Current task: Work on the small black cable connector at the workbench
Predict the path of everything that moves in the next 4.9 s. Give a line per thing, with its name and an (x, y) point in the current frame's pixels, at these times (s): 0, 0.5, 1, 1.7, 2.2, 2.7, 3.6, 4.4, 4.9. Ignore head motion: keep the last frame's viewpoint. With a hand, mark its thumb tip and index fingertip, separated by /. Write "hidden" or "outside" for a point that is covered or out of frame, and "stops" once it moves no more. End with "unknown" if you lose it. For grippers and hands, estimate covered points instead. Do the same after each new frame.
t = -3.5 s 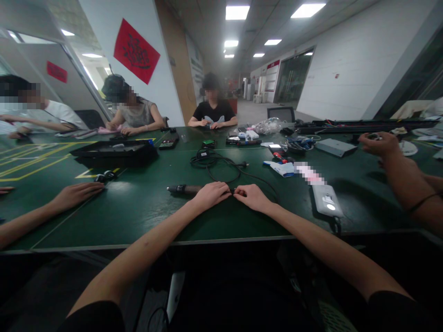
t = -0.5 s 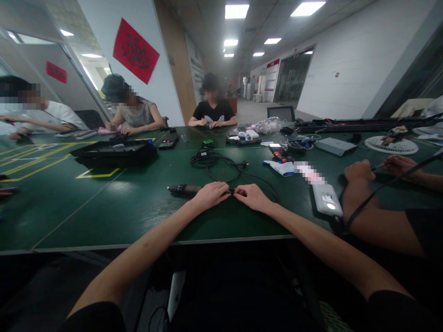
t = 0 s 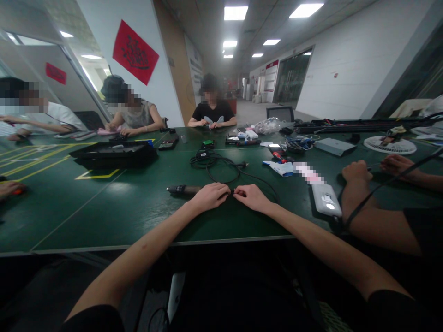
black corded electric screwdriver: (197, 191) (197, 191) (197, 191) (197, 190) (196, 191) (197, 191) (82, 205) (102, 198) (176, 187)
left hand: (229, 196)/(230, 194) (229, 196)/(228, 193) (229, 196)/(230, 193) (229, 196)/(229, 194) (228, 195)/(231, 194) (229, 195)/(230, 194) (127, 183)/(124, 182) (177, 185)/(174, 190) (235, 199)/(233, 199)
right hand: (235, 195)/(234, 195) (235, 195)/(234, 196) (235, 195)/(234, 196) (235, 195)/(234, 196) (234, 196)/(233, 196) (233, 197)/(233, 197) (240, 191)/(241, 193) (239, 192)/(239, 194) (246, 183)/(249, 190)

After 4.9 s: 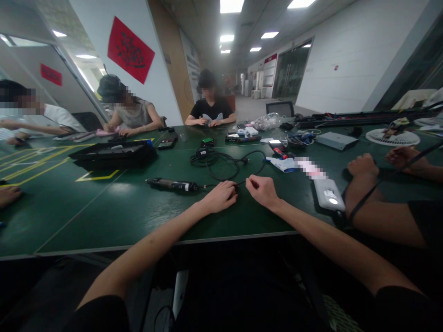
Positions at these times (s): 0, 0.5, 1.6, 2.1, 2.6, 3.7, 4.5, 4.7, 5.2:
black corded electric screwdriver: (176, 186) (203, 186) (201, 185) (200, 185) (198, 190) stops
right hand: (246, 180)/(249, 187) (249, 181)/(253, 190) (236, 195)/(238, 196) (233, 194)/(234, 195) (233, 191)/(232, 190) (235, 192)/(238, 192) stops

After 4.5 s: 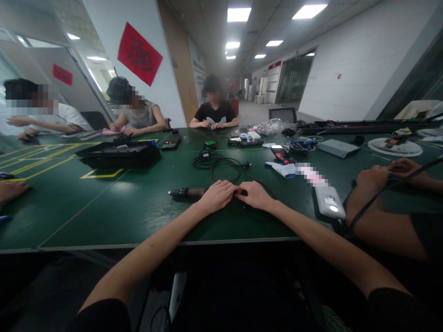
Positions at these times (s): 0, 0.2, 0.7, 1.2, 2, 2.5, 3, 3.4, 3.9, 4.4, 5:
left hand: (233, 195)/(238, 190) (233, 195)/(239, 189) (233, 195)/(240, 188) (233, 195)/(243, 184) stops

